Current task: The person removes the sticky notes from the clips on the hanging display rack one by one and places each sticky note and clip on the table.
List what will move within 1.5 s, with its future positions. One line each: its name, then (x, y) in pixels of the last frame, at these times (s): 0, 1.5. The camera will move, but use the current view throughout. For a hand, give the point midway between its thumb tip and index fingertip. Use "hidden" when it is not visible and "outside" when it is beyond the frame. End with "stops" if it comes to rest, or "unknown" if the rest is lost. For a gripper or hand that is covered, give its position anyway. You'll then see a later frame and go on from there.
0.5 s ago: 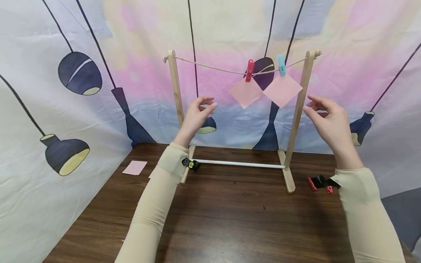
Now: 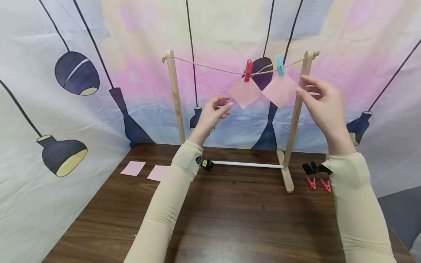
left hand: (226, 101) (239, 110)
right hand: (294, 82) (249, 61)

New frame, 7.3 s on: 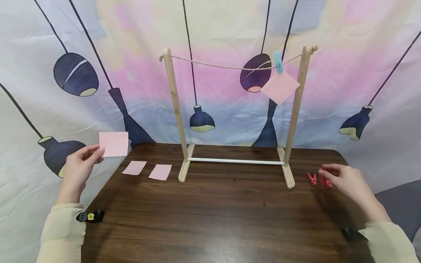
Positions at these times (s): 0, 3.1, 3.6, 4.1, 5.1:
pink sticky note: (114, 144) (126, 187) (128, 187) (124, 189) (124, 189)
red clothespin: (322, 178) hidden hidden (319, 204) (319, 204)
left hand: (97, 148) (108, 190) (109, 188) (114, 178) (146, 158)

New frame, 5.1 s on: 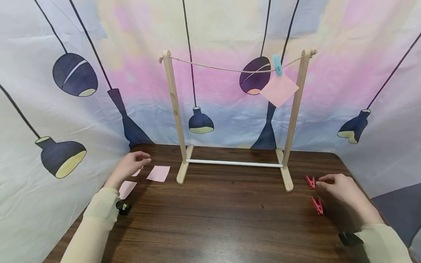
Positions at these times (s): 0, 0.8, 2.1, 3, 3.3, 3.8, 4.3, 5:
pink sticky note: (279, 90) (279, 90) (279, 90) (279, 90) (279, 91) (278, 91) (270, 91) (268, 91)
left hand: (145, 159) (174, 150) (228, 113) (266, 106) (270, 106) (269, 107) (258, 104) (254, 104)
right hand: (315, 182) (309, 170) (308, 139) (304, 127) (304, 124) (305, 116) (304, 95) (289, 60)

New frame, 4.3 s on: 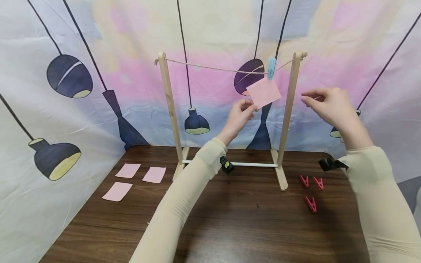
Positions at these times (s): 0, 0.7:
right hand: (296, 96) (281, 62)

